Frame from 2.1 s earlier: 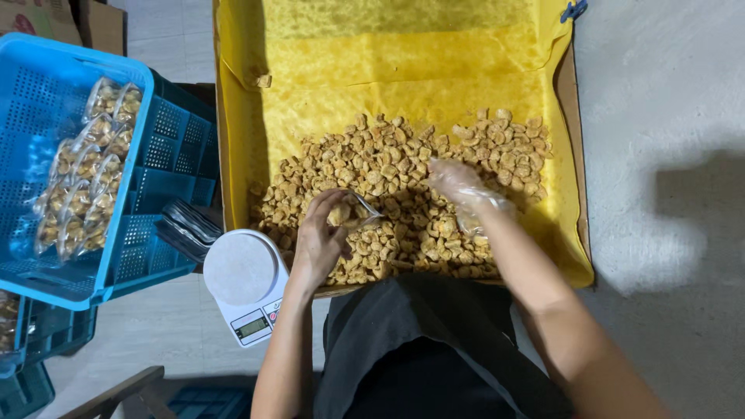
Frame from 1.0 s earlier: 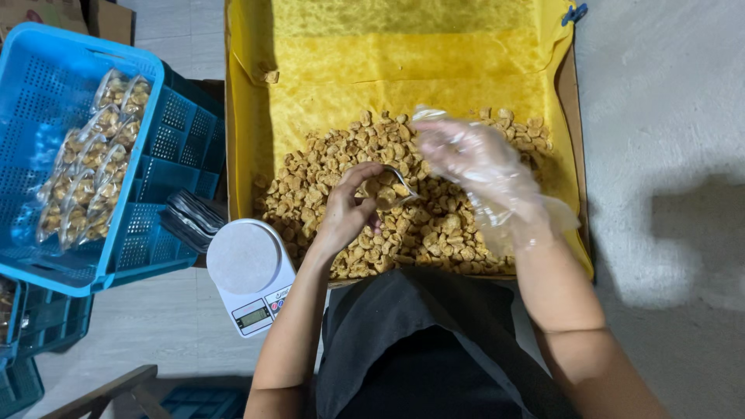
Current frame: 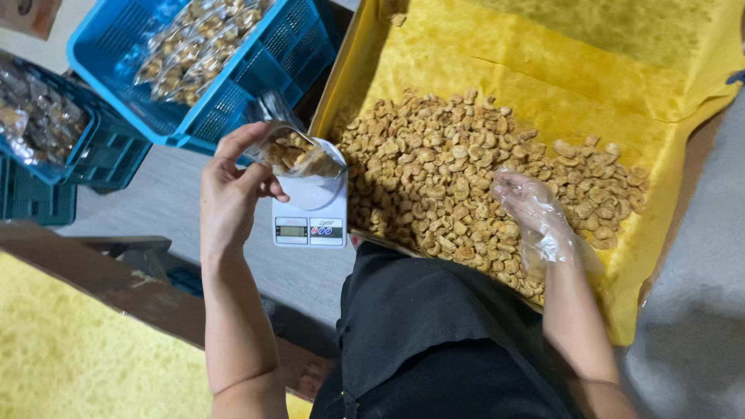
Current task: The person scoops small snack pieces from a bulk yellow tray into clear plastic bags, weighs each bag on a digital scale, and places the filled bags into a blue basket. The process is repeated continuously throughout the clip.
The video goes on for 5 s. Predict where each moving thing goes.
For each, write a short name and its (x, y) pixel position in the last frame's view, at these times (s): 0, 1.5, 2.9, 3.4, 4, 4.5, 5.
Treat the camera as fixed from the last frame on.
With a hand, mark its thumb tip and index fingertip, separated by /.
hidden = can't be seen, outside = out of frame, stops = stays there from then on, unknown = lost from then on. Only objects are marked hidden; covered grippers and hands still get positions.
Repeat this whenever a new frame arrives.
clear plastic zip pouch with silver back: (296, 152) (279, 168) (279, 168) (277, 182) (277, 180) (280, 182) (282, 188)
handful of golden snack pieces: hidden hidden (383, 155) (252, 169) hidden hidden hidden
left hand: (265, 166)/(266, 129) (261, 194)/(208, 124) (246, 205)/(183, 150) (247, 192)/(231, 181) (240, 190)/(236, 184) stops
right hand: (495, 190)/(498, 179) (443, 191)/(441, 187) (407, 162)/(386, 139) (249, 176)/(256, 159) (279, 178)/(255, 164) (289, 186)/(281, 176) (248, 175)/(231, 169)

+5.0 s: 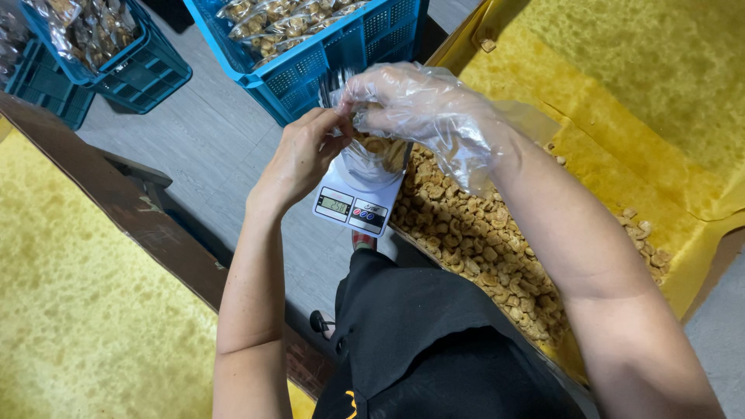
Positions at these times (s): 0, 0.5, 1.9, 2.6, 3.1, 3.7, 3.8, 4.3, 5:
clear plastic zip pouch with silver back: (377, 149) (375, 139) (551, 124) (526, 130) (518, 140) (538, 140) (541, 142) (572, 153) (511, 248)
left hand: (349, 137)/(347, 131) (350, 154)/(352, 120) (559, 68)/(545, 69) (541, 84)/(496, 80) (497, 115)/(491, 99) (579, 115)/(587, 82) (597, 126)/(587, 104) (603, 115)/(590, 116) (569, 201)/(537, 196)
right hand: (362, 123)/(345, 112) (424, 111)/(416, 90) (572, 195)/(557, 185) (569, 190)/(554, 175) (557, 195)/(549, 180) (563, 202)/(543, 179) (560, 197)/(540, 180) (590, 243)/(551, 216) (555, 215)/(540, 203)

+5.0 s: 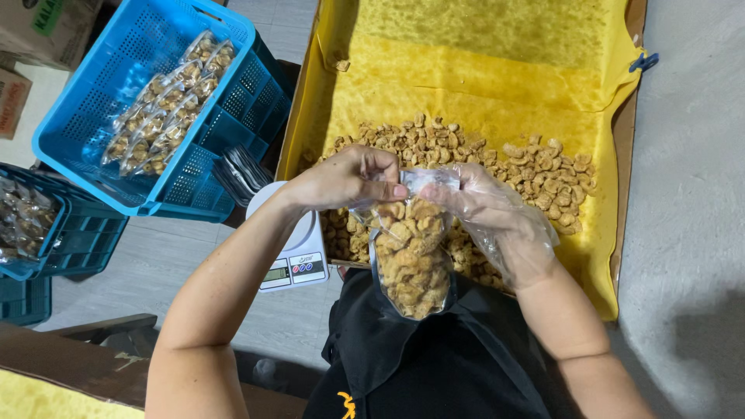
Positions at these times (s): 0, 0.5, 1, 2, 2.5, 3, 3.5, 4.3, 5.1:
clear plastic zip pouch with silver back: (410, 244) (413, 237) (410, 234) (412, 232) (412, 234) (411, 234) (411, 234) (407, 234) (397, 226)
left hand: (410, 191)/(388, 199) (394, 207)/(378, 207) (383, 197)/(395, 190) (341, 137)/(330, 106) (391, 171)/(388, 163) (383, 199)/(392, 191) (393, 185)/(393, 178) (401, 167)/(403, 162) (332, 180)/(330, 173)
right hand: (424, 199)/(415, 192) (461, 182)/(419, 165) (455, 176)/(426, 159) (451, 167)/(433, 159) (470, 140)/(439, 140) (456, 153)/(425, 152) (451, 147)/(416, 146) (447, 171)/(441, 164) (449, 157)/(438, 152)

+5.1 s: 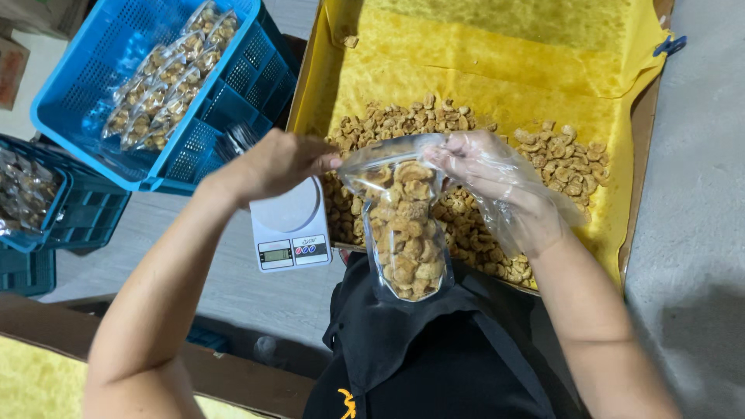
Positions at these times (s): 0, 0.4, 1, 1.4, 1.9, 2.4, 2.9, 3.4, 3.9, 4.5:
clear plastic zip pouch with silver back: (403, 218) (357, 167) (81, 12) (142, 11) (192, 54) (172, 31) stops
clear plastic zip pouch with silver back: hidden hidden hidden hidden hidden hidden hidden hidden (335, 103) (466, 143)
left hand: (337, 168)/(334, 160) (313, 120)/(318, 139) outside (113, 11)/outside (191, 60)/(182, 42) (202, 88)/(207, 100) (260, 181)/(262, 182) (238, 167)/(238, 172) (355, 153)/(353, 152) (447, 180)/(443, 185)
right hand: (461, 147)/(449, 141) (433, 112)/(407, 102) (393, 141)/(388, 134) (365, 159)/(366, 153) (373, 158)/(379, 155) (376, 165)/(379, 157) (373, 178)/(373, 175) (426, 179)/(422, 173) (444, 169)/(437, 149) (462, 177)/(451, 171)

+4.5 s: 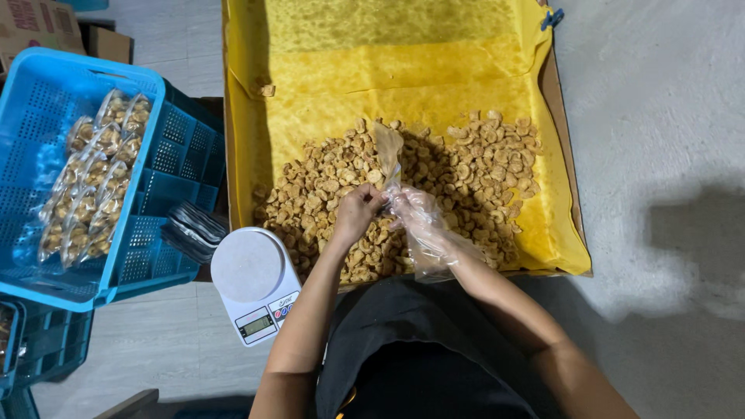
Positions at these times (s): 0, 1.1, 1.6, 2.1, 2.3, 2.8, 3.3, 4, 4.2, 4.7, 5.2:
clear plastic zip pouch with silver back: (389, 163) (408, 163) (395, 176) (367, 146) (361, 160) (373, 178) (369, 169) (388, 171) (386, 155) (315, 196) (338, 194)
left hand: (384, 200)/(382, 205) (388, 203)/(392, 187) (383, 196)/(375, 164) (367, 183)/(348, 152) (293, 162)/(282, 143) (325, 168)/(321, 179) (312, 161)/(313, 159) (369, 184)/(373, 174) (353, 172)/(383, 151) (294, 217)/(305, 174) (316, 215)/(330, 177)
right hand: (393, 196)/(383, 192) (399, 197)/(393, 187) (395, 167)/(389, 170) (367, 154)/(366, 130) (406, 167)/(402, 158) (417, 189)/(409, 183) (407, 191)/(401, 194) (405, 170)/(392, 156) (395, 165)/(382, 151) (442, 175)/(456, 152) (415, 213)/(419, 175)

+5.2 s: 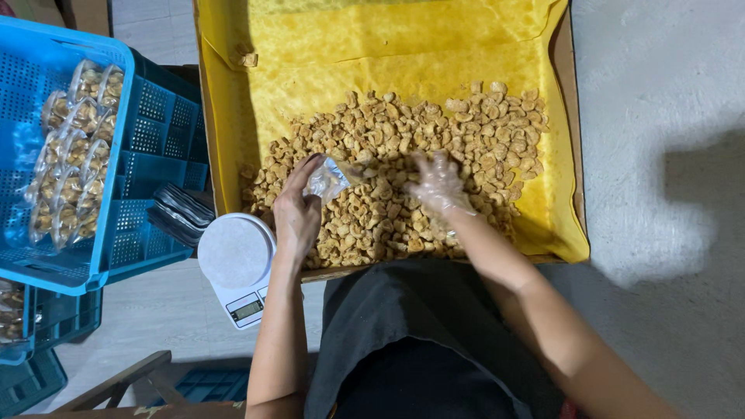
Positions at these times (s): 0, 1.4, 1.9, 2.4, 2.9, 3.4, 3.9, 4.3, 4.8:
clear plastic zip pouch with silver back: (329, 179) (416, 168) (388, 167) (339, 170) (336, 186) (385, 174) (395, 171) (356, 191) (348, 182)
handful of golden snack pieces: hidden (425, 165) (390, 162) (335, 177) (334, 193) hidden hidden hidden hidden
left hand: (307, 202)/(320, 161) (415, 192)/(406, 146) (378, 185)/(369, 146) (326, 194)/(324, 149) (322, 208)/(319, 168) (391, 192)/(378, 151) (382, 191)/(389, 153) (361, 201)/(356, 164) (331, 203)/(333, 162)
right hand: (414, 195)/(420, 154) (443, 126)/(446, 108) (497, 113)/(497, 104) (419, 211)/(418, 182) (410, 230)/(408, 201) (440, 148)/(438, 117) (430, 133)/(417, 104) (455, 207)/(474, 173) (424, 219)/(421, 190)

